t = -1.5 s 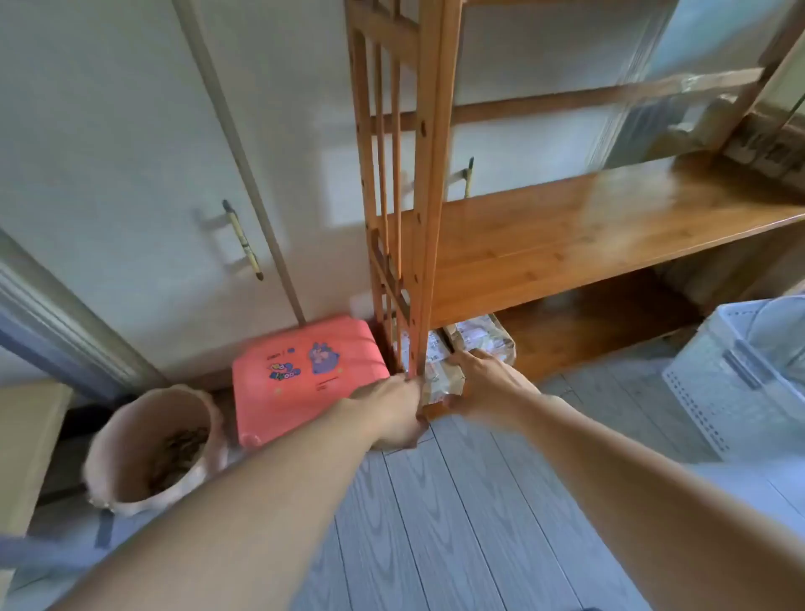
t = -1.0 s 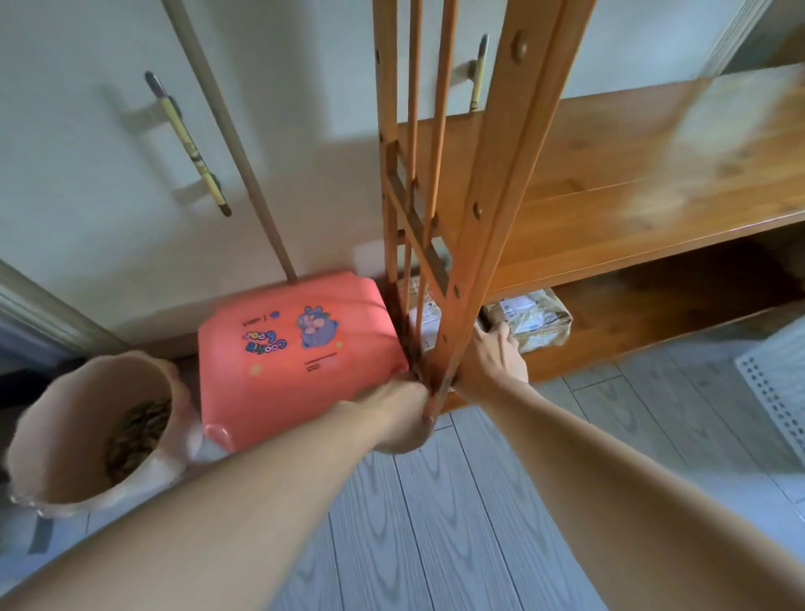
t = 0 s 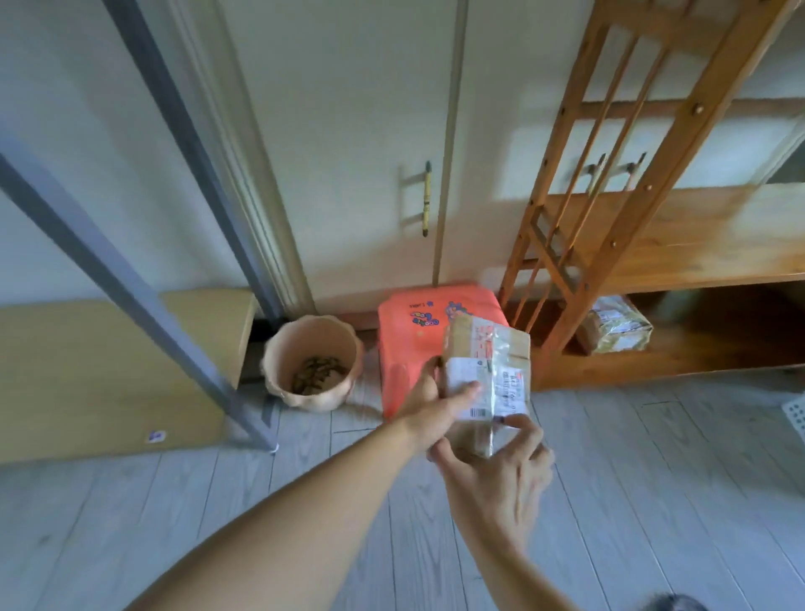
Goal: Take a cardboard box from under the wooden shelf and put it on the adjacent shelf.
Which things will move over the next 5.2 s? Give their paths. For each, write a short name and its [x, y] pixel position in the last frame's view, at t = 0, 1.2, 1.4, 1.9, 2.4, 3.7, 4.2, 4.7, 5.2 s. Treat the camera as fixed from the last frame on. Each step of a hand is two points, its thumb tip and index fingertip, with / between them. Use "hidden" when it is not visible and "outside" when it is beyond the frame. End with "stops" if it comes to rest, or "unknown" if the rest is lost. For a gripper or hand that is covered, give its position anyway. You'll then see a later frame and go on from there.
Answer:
flat cardboard box with red-printed tape: [487, 382] outside outside outside outside outside outside outside outside
left hand: [474, 384]/[458, 366] outside outside outside outside outside outside outside outside
right hand: [424, 444]/[498, 422] outside outside outside outside outside outside outside outside/[9, 360]

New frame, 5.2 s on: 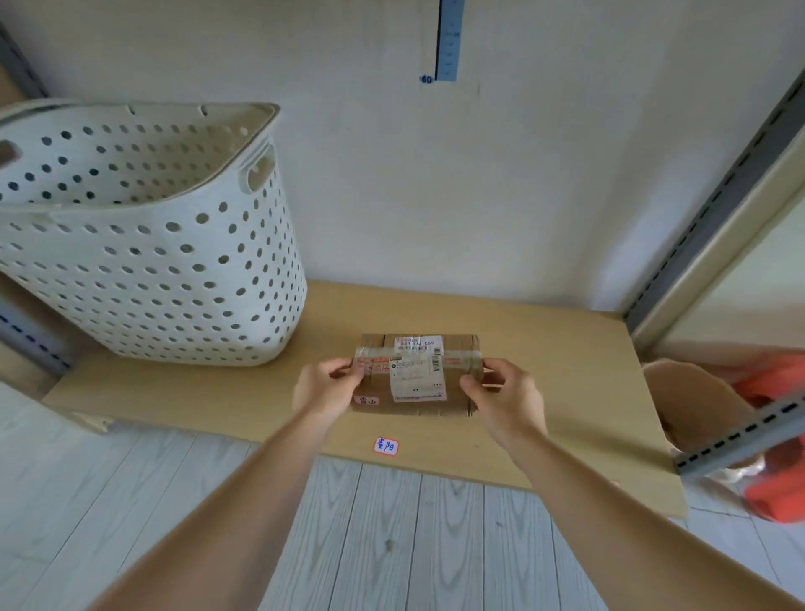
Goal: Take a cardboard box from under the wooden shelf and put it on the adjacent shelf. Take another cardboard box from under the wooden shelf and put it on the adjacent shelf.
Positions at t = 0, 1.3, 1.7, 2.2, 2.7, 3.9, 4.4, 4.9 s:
flat cardboard box with red-printed tape: [418, 374] [388, 366] stops
left hand: [362, 364]/[357, 360] [529, 377]/[507, 316] outside outside outside outside outside unknown
right hand: [465, 375]/[470, 363] [591, 397]/[611, 296] outside outside outside outside outside outside

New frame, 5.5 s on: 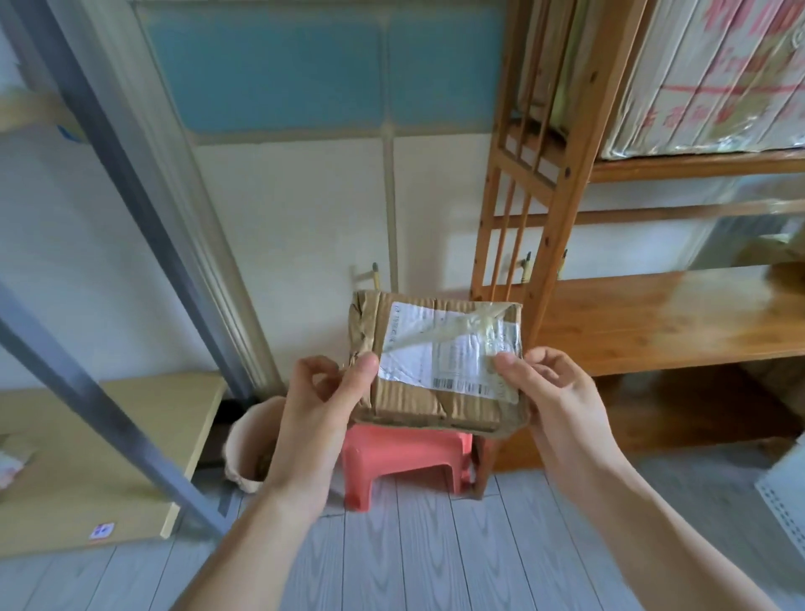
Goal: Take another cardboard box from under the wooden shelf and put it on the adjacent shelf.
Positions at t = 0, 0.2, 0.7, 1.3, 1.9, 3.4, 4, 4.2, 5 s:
crumpled cardboard box with clear tape: [436, 363] [440, 374] [454, 377] [423, 359] [419, 400] [318, 397] [218, 433] [101, 466] outside
left hand: [377, 354]/[355, 357] [407, 393]/[364, 330] [418, 421]/[410, 397] [402, 381]/[375, 316] [402, 398]/[399, 339] [273, 420]/[279, 359] [127, 445]/[143, 414] outside/[9, 443] outside
right hand: [495, 361]/[513, 362] [506, 362]/[495, 339] [487, 369]/[498, 333] [480, 346]/[465, 343] [470, 361]/[457, 319] [361, 448]/[340, 352] [254, 466]/[319, 372] [128, 533]/[225, 421] outside

